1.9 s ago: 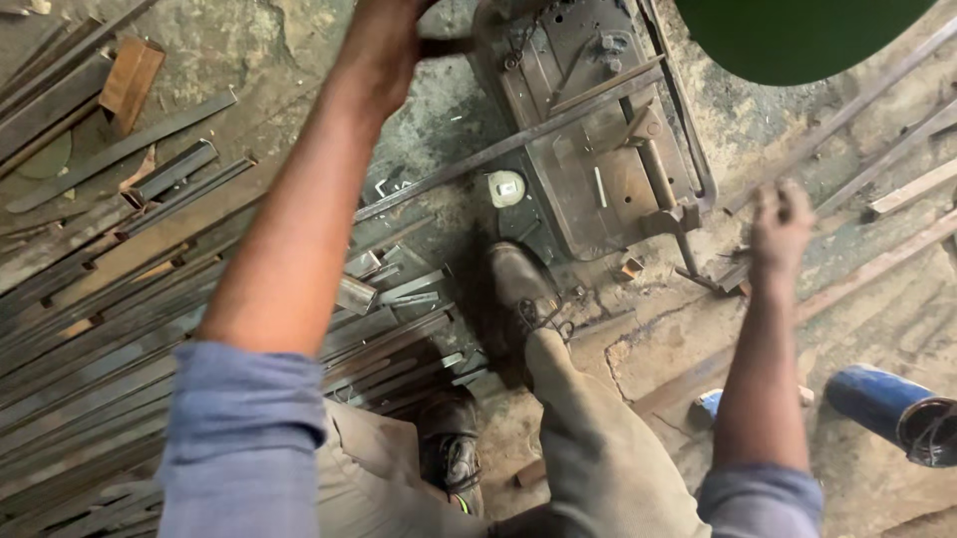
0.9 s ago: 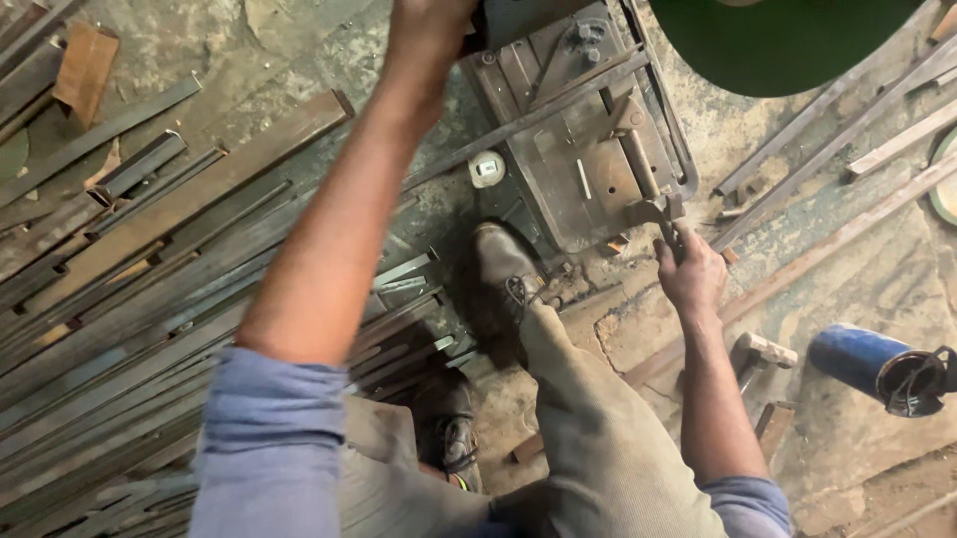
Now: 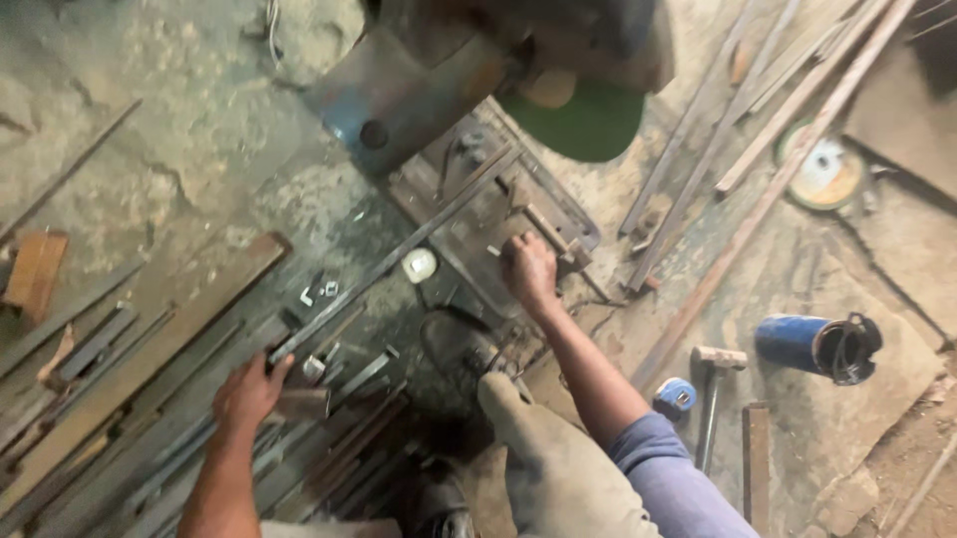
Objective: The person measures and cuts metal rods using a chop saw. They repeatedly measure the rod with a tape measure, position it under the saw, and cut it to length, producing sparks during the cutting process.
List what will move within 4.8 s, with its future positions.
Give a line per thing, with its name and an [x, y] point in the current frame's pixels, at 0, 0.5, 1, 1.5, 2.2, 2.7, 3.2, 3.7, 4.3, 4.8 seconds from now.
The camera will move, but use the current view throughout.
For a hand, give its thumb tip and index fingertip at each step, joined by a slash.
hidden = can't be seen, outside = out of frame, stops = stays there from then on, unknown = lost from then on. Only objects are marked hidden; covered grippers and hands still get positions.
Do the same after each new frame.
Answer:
long square metal rod: [321, 318] [363, 306] [395, 324] stops
white tape measure with blue label: [419, 265] [419, 265] [448, 270] [447, 286] [436, 310] [280, 344] [362, 302] [362, 296] [346, 309] [357, 318]
white chalk stick: [496, 251] [505, 271] [506, 314] [511, 305] hidden hidden hidden hidden [573, 219] [536, 239]
left hand: [290, 358]/[265, 356] [408, 281]/[377, 284] [465, 301]/[441, 270] [459, 304]/[447, 268] [466, 306]/[450, 281] [323, 331]/[309, 325] [400, 288]/[389, 291] [397, 278]/[387, 281] [372, 294]/[353, 287] [369, 315]/[351, 309]
right hand: [507, 255]/[510, 250] [494, 284]/[496, 265] [500, 302]/[495, 297] [504, 287]/[499, 291] [513, 290]/[510, 279] [707, 150]/[704, 156] [561, 137]/[559, 146] [555, 141]/[553, 140] [575, 230]/[563, 209] [392, 316]/[386, 311]

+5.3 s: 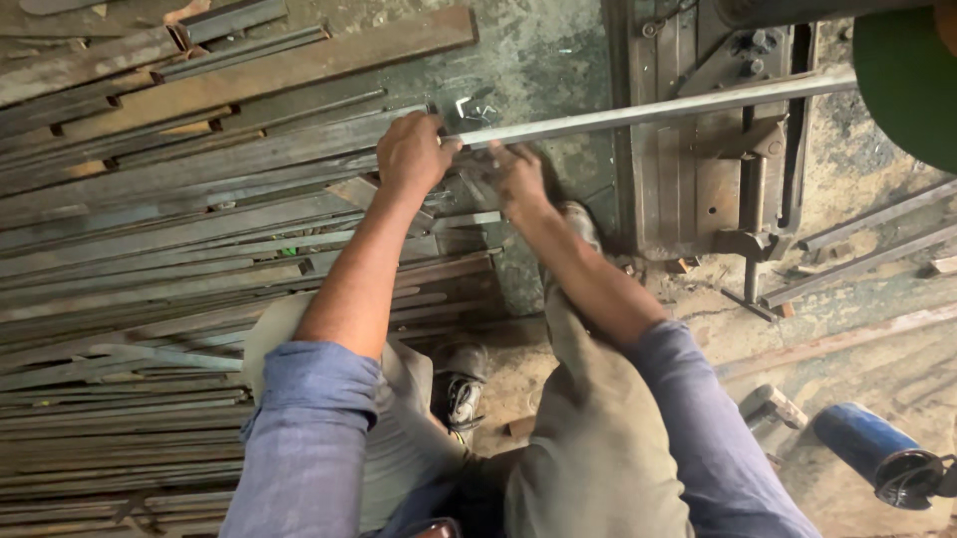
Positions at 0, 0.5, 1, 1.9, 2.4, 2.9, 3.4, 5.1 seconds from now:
long square metal rod: [362, 163] [362, 163] [362, 163] [362, 163] [362, 163] [362, 163] [362, 163] [412, 232]
white tape measure with blue label: [434, 142] [448, 138] [435, 150] [418, 150] [418, 161] [489, 197] [521, 245] [439, 324]
white chalk stick: [625, 176] [581, 173] [607, 152] [631, 174] [645, 187] [621, 182] [598, 178] [598, 178]
left hand: [458, 144]/[441, 127] [472, 143]/[456, 130] [459, 154]/[442, 135] [449, 156]/[432, 139] [453, 161]/[431, 134] [501, 194]/[480, 175] [513, 230]/[494, 201] [453, 254]/[423, 219]
right hand: [490, 131]/[487, 126] [585, 175]/[571, 158] [590, 149]/[593, 142] [587, 155]/[592, 158] [628, 192]/[636, 174] [662, 168]/[644, 155] [676, 204]/[647, 195] unknown

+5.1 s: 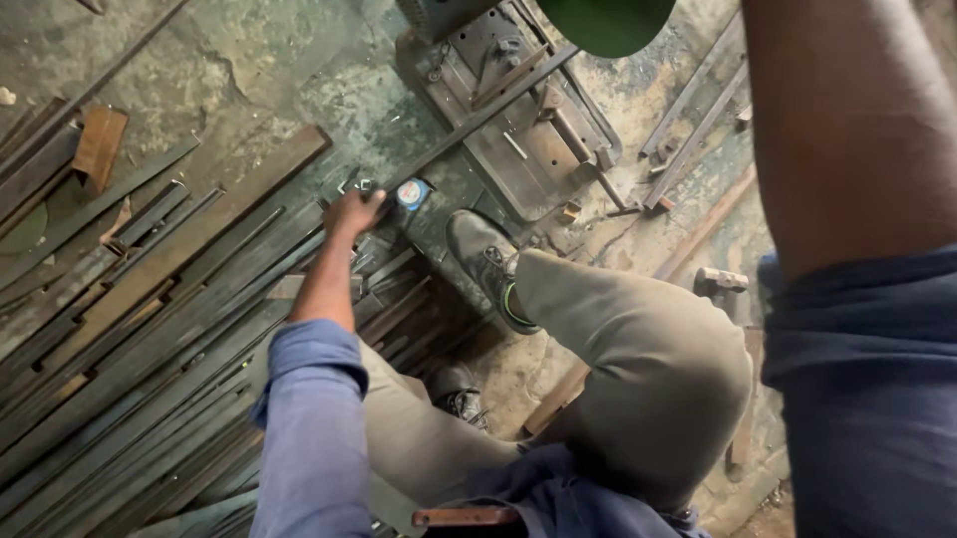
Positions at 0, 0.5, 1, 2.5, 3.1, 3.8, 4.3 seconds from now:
long square metal rod: [366, 202] [347, 218] [357, 207] [349, 180] [342, 179] [325, 208] [320, 201]
chop saw head with green disc: hidden hidden [538, 59] [508, 21] [499, 3] [458, 72] [442, 59]
left hand: [397, 185]/[367, 183] [361, 208]/[336, 218] [375, 193]/[354, 195] [361, 167]/[339, 175] [358, 160]/[337, 168] [340, 193]/[320, 199] [329, 185]/[315, 193]

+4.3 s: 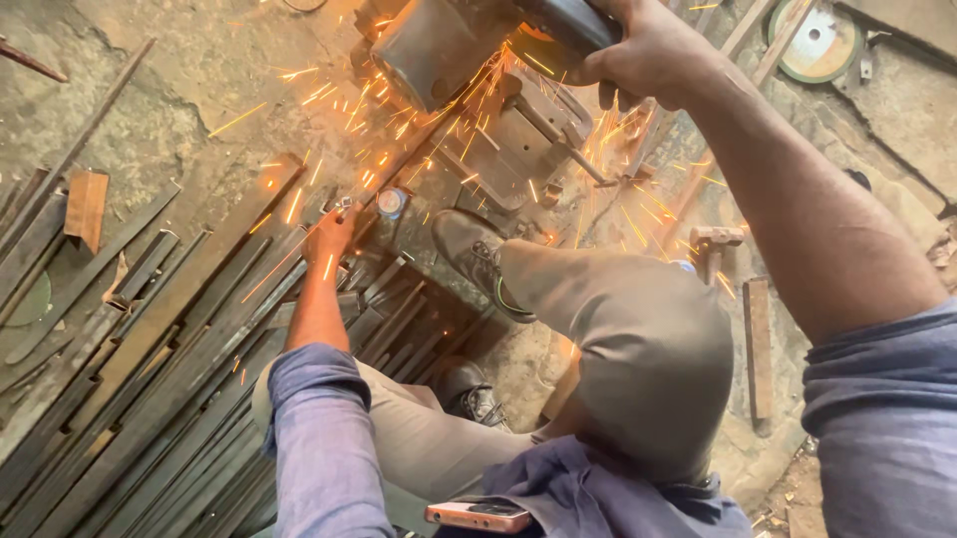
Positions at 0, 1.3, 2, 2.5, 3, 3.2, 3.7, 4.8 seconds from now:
long square metal rod: [351, 217] [345, 200] [340, 202] [337, 195] [345, 186] [361, 168] [350, 192] [387, 177]
white tape measure with blue label: [390, 202] [390, 202] [390, 202] [390, 202] [390, 202] [390, 202] [390, 202] [431, 179]
chop saw head with green disc: [501, 27] [486, 15] outside outside stops
left hand: [363, 197]/[347, 209] [359, 183]/[332, 194] [345, 189]/[330, 195] [340, 179]/[320, 188] [356, 164]/[339, 180] [395, 126]/[368, 140] [367, 165]/[346, 163] [414, 141]/[406, 134]
right hand: [582, 78]/[587, 31] [575, 90]/[559, 1] unknown

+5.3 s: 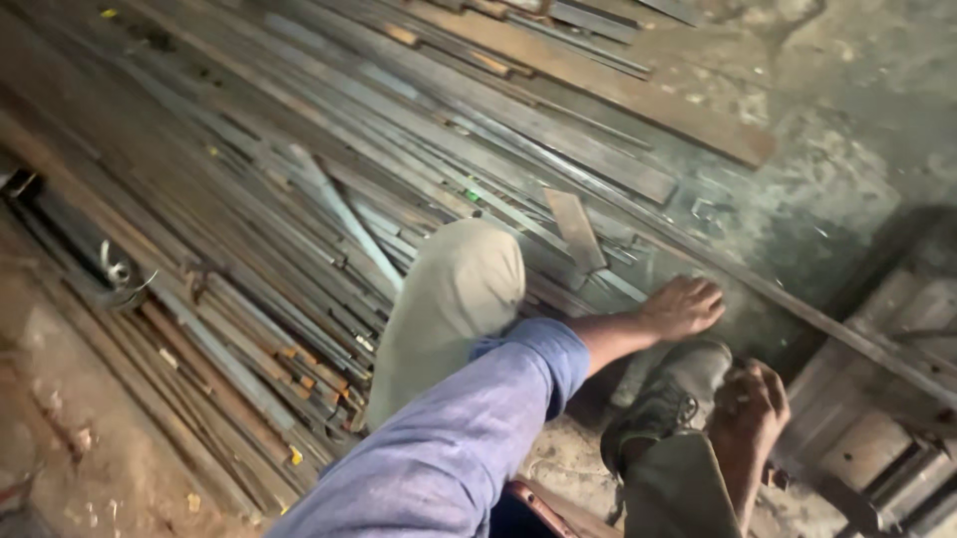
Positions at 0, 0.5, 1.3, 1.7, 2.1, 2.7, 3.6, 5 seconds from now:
white tape measure with blue label: [698, 316] [685, 331] [621, 206] [558, 143] [623, 223] [685, 283] [644, 244] [659, 250]
left hand: [717, 315]/[724, 301] [731, 374]/[725, 340] [651, 251]/[655, 223] [577, 174]/[577, 157] [656, 262]/[651, 243] [732, 328]/[717, 314] [682, 278]/[681, 259] [694, 271]/[696, 246]
right hand: [749, 373]/[740, 368] [731, 381]/[731, 366] outside outside outside outside [847, 448]/[875, 444] [818, 380]/[818, 377]

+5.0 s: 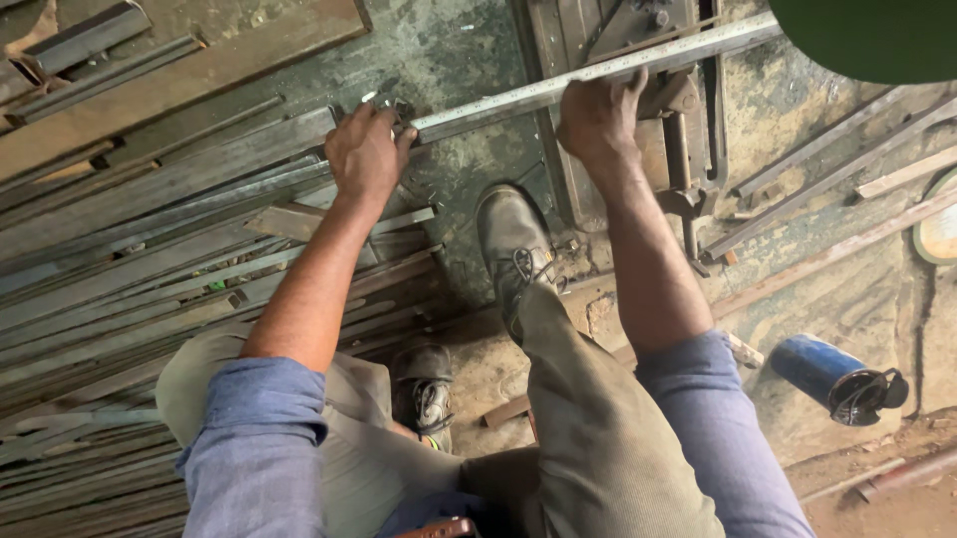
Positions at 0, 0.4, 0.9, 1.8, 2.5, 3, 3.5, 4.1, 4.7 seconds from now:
long square metal rod: [426, 138] [426, 138] [426, 138] [426, 138] [372, 188] [367, 208] [360, 214] [362, 212] [371, 204]
white tape measure with blue label: [389, 134] [387, 138] [419, 159] [579, 200] [637, 220] stops
white chalk stick: hidden [600, 154] hidden hidden [580, 215] stops
chop saw head with green disc: [867, 30] [867, 30] [867, 30] [867, 30] [867, 30] [812, 48] [759, 65] [734, 91] [740, 83]
left hand: [415, 130]/[393, 109] [419, 138]/[398, 119] [464, 167]/[437, 132] [497, 174]/[467, 124] [343, 193]/[332, 164] [380, 185]/[342, 177] [371, 186]/[334, 171] [372, 188]/[335, 176] [377, 182]/[338, 169]
right hand: [576, 112]/[575, 109] [588, 137]/[595, 124] [637, 84]/[612, 72] [583, 197]/[595, 168] [898, 212]/[934, 181] unknown

